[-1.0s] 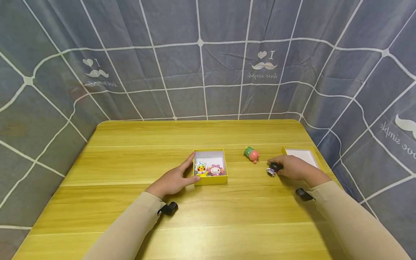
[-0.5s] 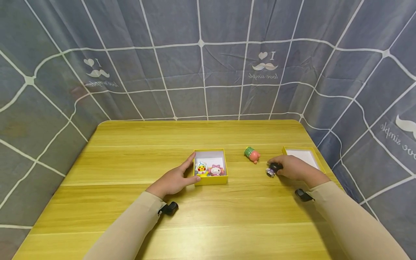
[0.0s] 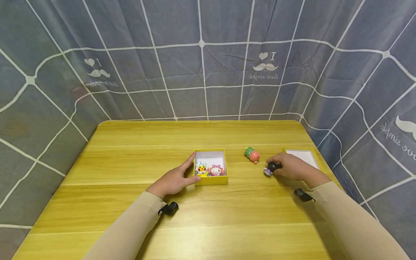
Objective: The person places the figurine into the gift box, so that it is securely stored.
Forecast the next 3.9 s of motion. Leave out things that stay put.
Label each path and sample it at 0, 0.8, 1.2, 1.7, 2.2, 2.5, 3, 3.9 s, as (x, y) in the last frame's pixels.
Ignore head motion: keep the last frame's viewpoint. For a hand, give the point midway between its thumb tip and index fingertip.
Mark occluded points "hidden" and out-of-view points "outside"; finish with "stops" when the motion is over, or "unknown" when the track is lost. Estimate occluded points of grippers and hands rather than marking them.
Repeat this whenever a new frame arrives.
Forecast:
black and purple figurine: (272, 168) (259, 160) (251, 157) (239, 155) (231, 153) (227, 153) (225, 153) (220, 150)
right hand: (268, 169) (255, 161) (247, 158) (235, 156) (226, 154) (222, 154) (218, 155) (217, 152)

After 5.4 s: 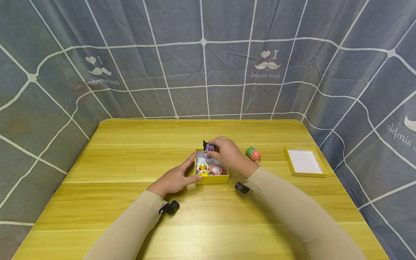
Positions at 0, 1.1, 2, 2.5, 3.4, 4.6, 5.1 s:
black and purple figurine: (209, 149) (205, 152) (205, 153) (203, 154) stops

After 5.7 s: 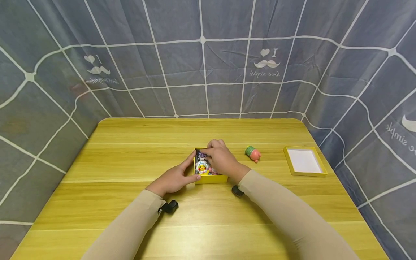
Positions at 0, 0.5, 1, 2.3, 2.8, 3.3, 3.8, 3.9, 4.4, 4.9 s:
right hand: (200, 155) (201, 155) (201, 155) (201, 155) (202, 153) (212, 144) (226, 138) (229, 138) (241, 139) (248, 143)

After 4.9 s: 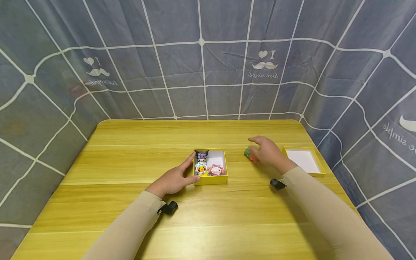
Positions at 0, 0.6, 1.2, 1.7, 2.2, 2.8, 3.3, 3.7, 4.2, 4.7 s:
green and pink figurine: (251, 154) (251, 154) (252, 154) (252, 154) (251, 153) (249, 154) (242, 147) (235, 146) (230, 146) (226, 147)
right hand: (246, 144) (249, 151) (248, 153) (248, 153) (248, 153) (247, 155) (241, 147) (234, 145) (229, 146) (223, 148)

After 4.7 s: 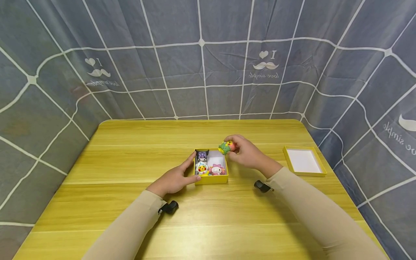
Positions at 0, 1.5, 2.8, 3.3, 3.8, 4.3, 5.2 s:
green and pink figurine: (227, 147) (222, 150) (216, 154) (215, 156) stops
right hand: (224, 148) (218, 148) (213, 151) (212, 153) stops

